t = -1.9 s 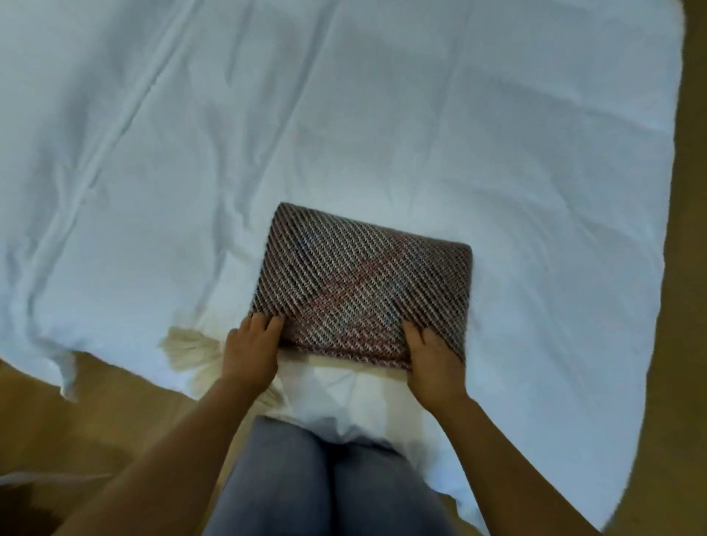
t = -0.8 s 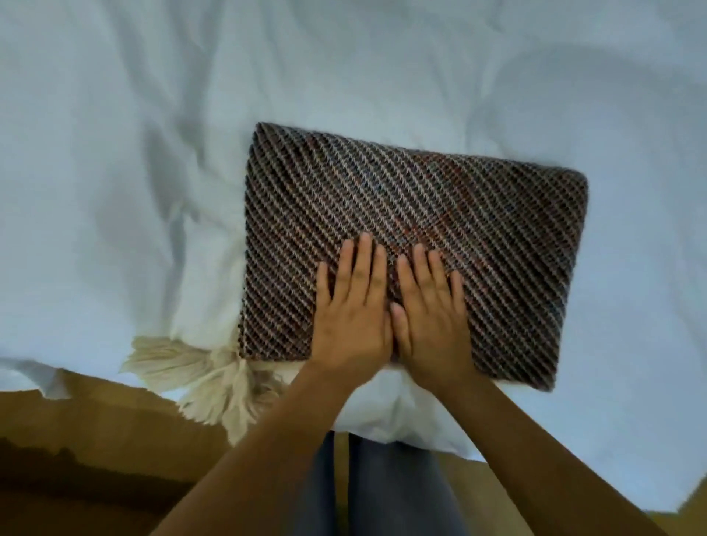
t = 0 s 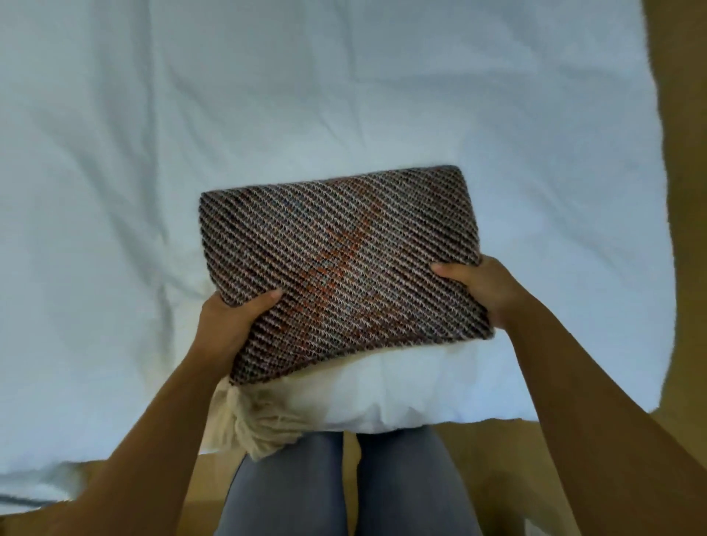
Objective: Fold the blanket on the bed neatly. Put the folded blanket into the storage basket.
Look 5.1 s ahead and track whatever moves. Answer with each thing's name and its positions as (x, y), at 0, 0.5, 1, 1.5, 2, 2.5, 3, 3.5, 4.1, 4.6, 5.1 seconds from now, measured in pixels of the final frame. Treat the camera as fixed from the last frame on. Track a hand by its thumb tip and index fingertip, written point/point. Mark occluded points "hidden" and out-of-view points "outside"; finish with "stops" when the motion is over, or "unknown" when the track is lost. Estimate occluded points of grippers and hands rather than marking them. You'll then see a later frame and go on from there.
small folded brown woven blanket: (345, 269) outside outside outside outside outside outside outside outside hidden hidden
left hand: (281, 292)/(259, 277) (678, 413)/(627, 342) outside outside outside outside outside outside outside unknown
right hand: (427, 266)/(436, 258) outside outside outside outside outside outside outside unknown

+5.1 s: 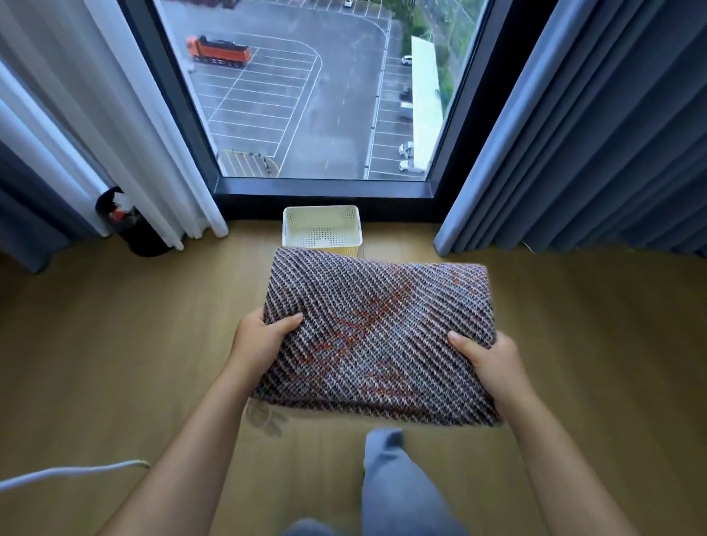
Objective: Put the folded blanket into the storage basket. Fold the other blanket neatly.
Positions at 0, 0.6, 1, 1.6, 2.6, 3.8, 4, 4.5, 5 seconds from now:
small folded brown woven blanket: (378, 336) (367, 192) (341, 171) (343, 196) (319, 231) hidden hidden hidden hidden
left hand: (303, 313)/(298, 304) (320, 188)/(314, 186) (306, 171)/(301, 172) (316, 205)/(313, 205) (299, 239)/(286, 232) (573, 235)/(594, 226) outside unknown
right hand: (447, 332)/(455, 330) (404, 182)/(410, 181) (368, 168)/(374, 169) (361, 198)/(367, 195) (343, 234)/(353, 231) (586, 250)/(631, 248) outside unknown

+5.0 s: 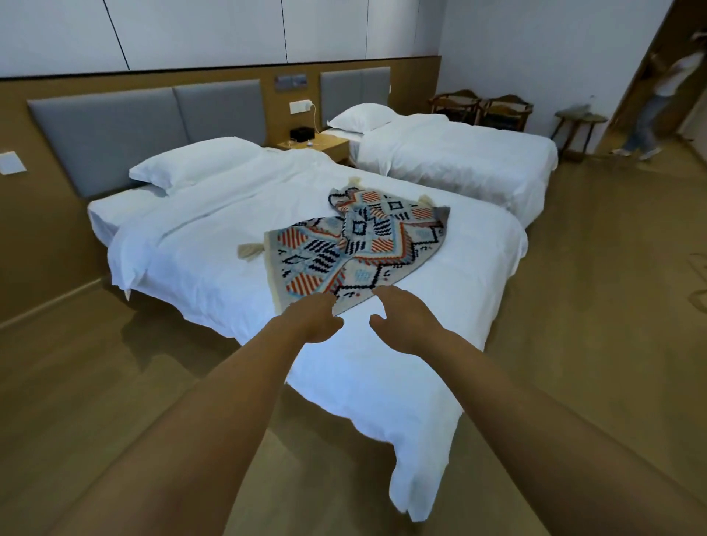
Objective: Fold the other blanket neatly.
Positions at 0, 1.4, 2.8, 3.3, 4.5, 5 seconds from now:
geometric patterned blanket with tassels: (356, 241) (356, 241) (426, 227) (439, 223) (406, 241) (386, 254)
left hand: (341, 318)/(333, 298) (446, 245)/(431, 238) (481, 247)/(476, 245) (486, 246)/(481, 245) (383, 316)/(370, 301) (353, 330)/(341, 321)
right hand: (371, 311)/(376, 283) (451, 220)/(451, 220) (480, 212)/(482, 215) (492, 212)/(492, 216) (405, 289)/(405, 295) (391, 298)/(392, 298)

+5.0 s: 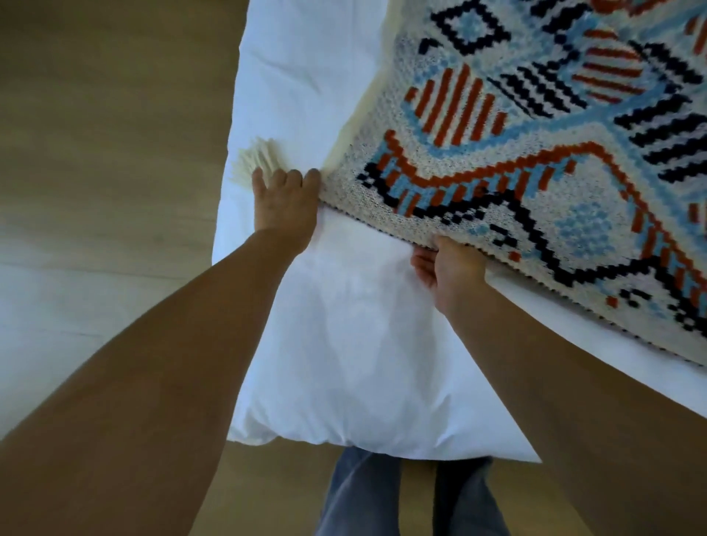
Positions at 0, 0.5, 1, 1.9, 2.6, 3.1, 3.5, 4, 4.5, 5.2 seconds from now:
geometric patterned blanket with tassels: (563, 144) (500, 202) (568, 199) (699, 181) (659, 123) (543, 106) (507, 98) (446, 25) (468, 75) (487, 111)
left hand: (294, 203)/(305, 169) (202, 373)/(219, 323) (370, 384)/(394, 342) (408, 374)/(420, 335) (435, 90)/(437, 62) outside outside outside (323, 36)/(334, 16) (234, 121)/(273, 122)
right hand: (431, 237)/(424, 241) (385, 352)/(375, 369) (448, 350)/(438, 362) (471, 393)/(471, 405) (479, 83)/(485, 76) (432, 27)/(454, 7) outside outside (290, 86)/(324, 65) (256, 178)/(268, 173)

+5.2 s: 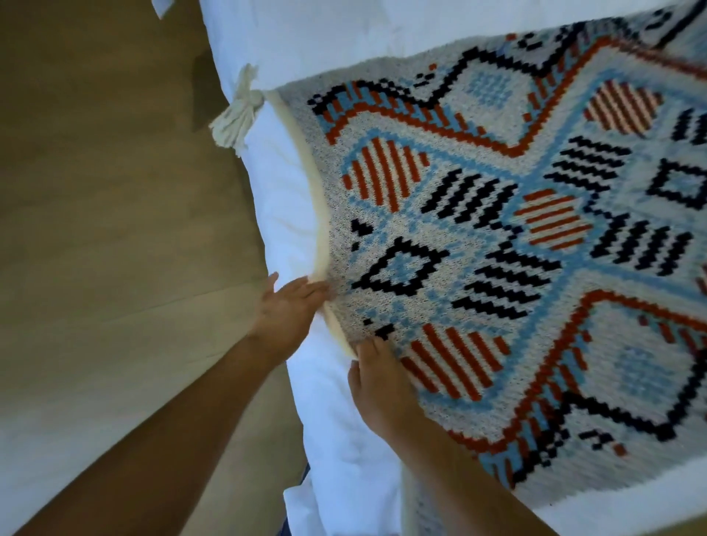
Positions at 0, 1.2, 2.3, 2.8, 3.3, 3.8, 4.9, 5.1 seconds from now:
geometric patterned blanket with tassels: (558, 238) (685, 289) (431, 211) (431, 211) (698, 98) outside outside outside
left hand: (298, 302)/(331, 285) (417, 509)/(417, 450) outside outside outside outside outside outside
right hand: (349, 356)/(351, 342) outside/(425, 530) outside outside outside outside outside outside

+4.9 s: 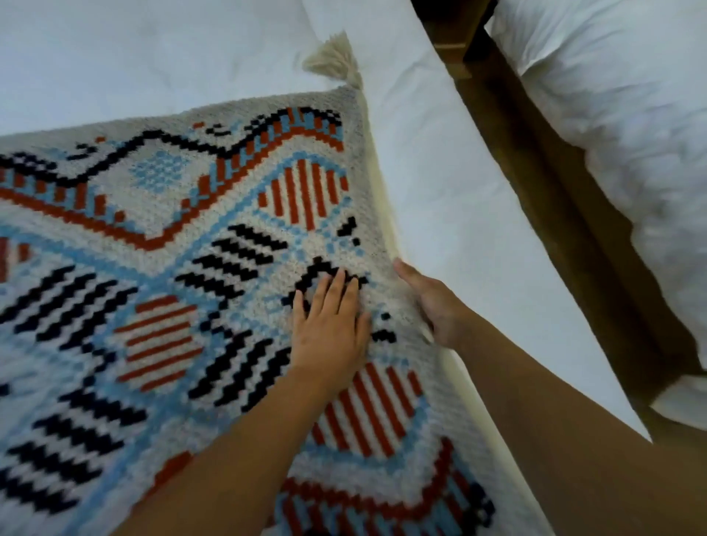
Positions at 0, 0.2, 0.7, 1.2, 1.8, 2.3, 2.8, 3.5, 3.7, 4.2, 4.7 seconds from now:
geometric patterned blanket with tassels: (188, 326) (162, 366) (160, 466) (98, 499) outside outside hidden outside outside outside outside
left hand: (366, 305)/(350, 269) (409, 446)/(385, 390) outside/(467, 529) outside outside outside unknown
right hand: (383, 263)/(375, 285) (429, 394)/(443, 389) (505, 522)/outside (454, 447)/(459, 471) (364, 364)/(388, 406) outside outside outside outside outside outside

